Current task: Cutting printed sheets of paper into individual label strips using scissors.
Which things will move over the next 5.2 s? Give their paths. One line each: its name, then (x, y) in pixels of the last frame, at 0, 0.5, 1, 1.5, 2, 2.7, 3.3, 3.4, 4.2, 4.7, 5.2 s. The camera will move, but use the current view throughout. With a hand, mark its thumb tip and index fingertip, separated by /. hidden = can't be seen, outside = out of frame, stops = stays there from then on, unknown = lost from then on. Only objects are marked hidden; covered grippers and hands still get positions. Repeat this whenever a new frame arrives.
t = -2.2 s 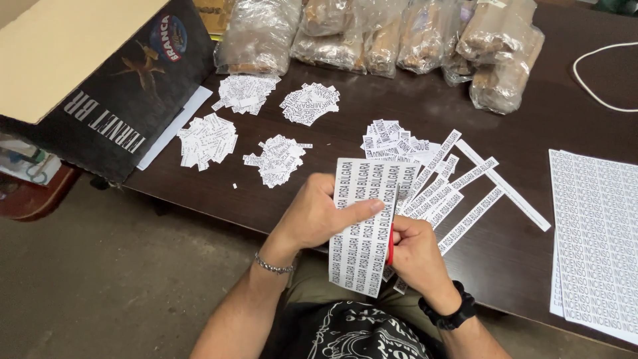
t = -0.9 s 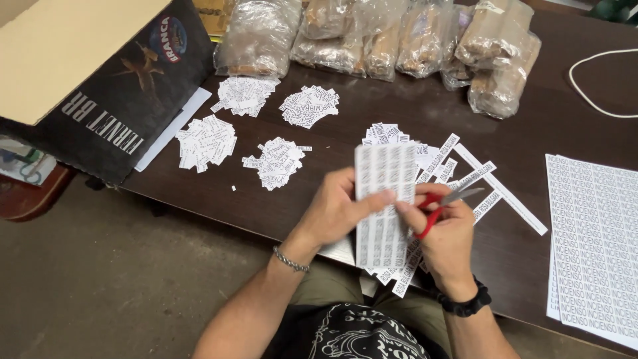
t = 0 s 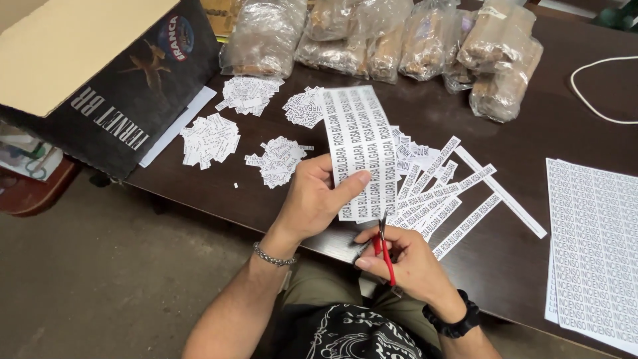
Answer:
red-handled scissors: (383, 245) (383, 246) (383, 244) (382, 242) (386, 237) (387, 235) (389, 237) (387, 239) (392, 232) stops
ROSA BULGARA label sheet: (363, 153) (363, 156) (362, 160) (363, 136) (384, 138) (388, 148) (386, 157) (377, 161) (380, 186) (377, 192) (375, 213)
left hand: (367, 176)/(371, 162) (367, 177)/(371, 164) (365, 177)/(371, 166) (368, 183)/(350, 174) (373, 188)/(361, 167) (375, 195)/(367, 169) (379, 209)/(371, 181) (372, 199)/(372, 177) (372, 195)/(378, 188) (375, 205)/(379, 193) (376, 191)/(343, 213)
right hand: (356, 261)/(356, 247) (357, 260)/(357, 246) (355, 253)/(357, 255) (355, 248)/(359, 256) (357, 245)/(360, 250) (358, 238)/(386, 258) (364, 242)/(363, 247) (362, 244)/(361, 245) (361, 241)/(366, 250) (364, 244)/(371, 252) (359, 243)/(359, 241)

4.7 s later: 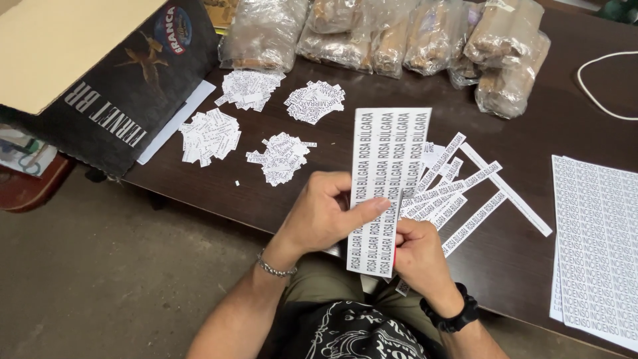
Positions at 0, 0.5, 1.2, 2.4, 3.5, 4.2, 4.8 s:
red-handled scissors: (398, 233) (398, 235) (397, 236) (400, 237) (417, 226) (390, 241) (390, 241)
ROSA BULGARA label sheet: (385, 191) (381, 212) (380, 218) (380, 234) (368, 149) (381, 155) (382, 156)
left hand: (383, 205)/(386, 192) (382, 190)/(349, 212) (385, 204)/(369, 220) (393, 204)/(393, 213) (376, 164)/(376, 159) (382, 174)/(349, 192) (385, 173)/(362, 193)
right hand: (369, 243)/(376, 251) (364, 242)/(363, 240) (371, 238)/(376, 250) (371, 237)/(369, 240) (385, 246)/(383, 217) (364, 253)/(363, 241) (362, 248)/(364, 253)

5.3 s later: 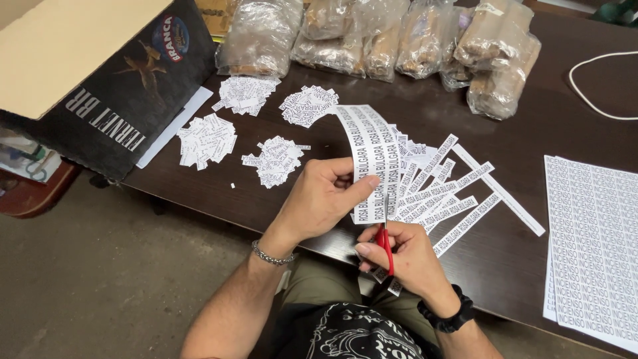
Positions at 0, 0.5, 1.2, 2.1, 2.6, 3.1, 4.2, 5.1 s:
ROSA BULGARA label sheet: (374, 161) (380, 168) (378, 183) (379, 181) (380, 194) (378, 208) (372, 240) (372, 247)
left hand: (376, 180)/(356, 199) (382, 191)/(382, 201) (380, 202)/(376, 216) (374, 190)/(362, 207) (376, 202)/(372, 215) (379, 215)/(384, 209) (370, 209)/(356, 225) (376, 199)/(365, 214)
right hand: (356, 247)/(358, 246) (360, 243)/(368, 254) (366, 243)/(358, 247) (366, 252)/(361, 256) (370, 240)/(382, 257) (366, 237)/(371, 252) (356, 244)/(365, 239) (360, 237)/(370, 239)

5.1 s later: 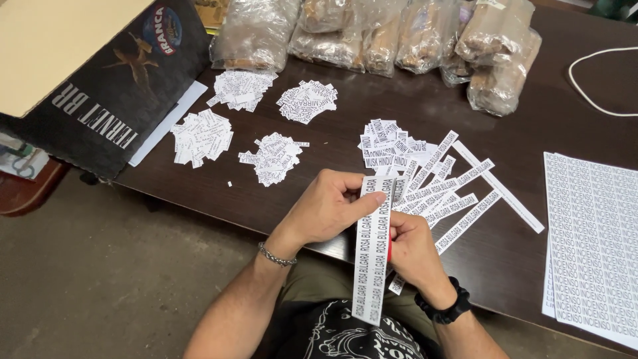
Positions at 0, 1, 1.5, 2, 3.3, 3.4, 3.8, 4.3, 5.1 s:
red-handled scissors: (391, 234) (458, 206) (384, 245) (387, 245) (391, 241) stops
ROSA BULGARA label sheet: (374, 247) (397, 179) (377, 144) (382, 156) (390, 184) (388, 185) (386, 185) (388, 184) (379, 198)
left hand: (377, 198)/(366, 214) (388, 221)/(386, 226) (378, 179)/(361, 198) (384, 181)/(365, 195) (390, 205)/(369, 224) (389, 206)/(367, 225) (388, 216)/(368, 219) (377, 196)/(372, 208) (380, 190)/(360, 204)
right hand: (360, 236)/(370, 238) (416, 202)/(425, 186) (359, 262)/(356, 241) (360, 257)/(362, 254) (361, 245)/(372, 261) (361, 245)/(368, 256) (359, 247)/(366, 255) (357, 248)/(359, 247) (354, 244)/(380, 261)

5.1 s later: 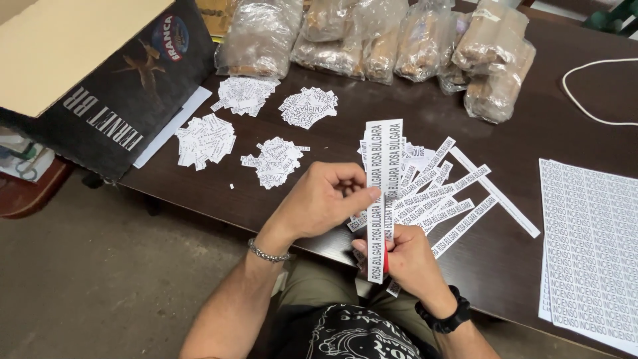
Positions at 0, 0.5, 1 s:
ROSA BULGARA label sheet: (379, 199) (380, 215) (380, 227)
left hand: (379, 192)/(360, 205) (381, 199)/(366, 215) (388, 215)/(364, 222)
right hand: (354, 246)/(379, 262) (357, 242)/(361, 246) (358, 243)/(358, 244)

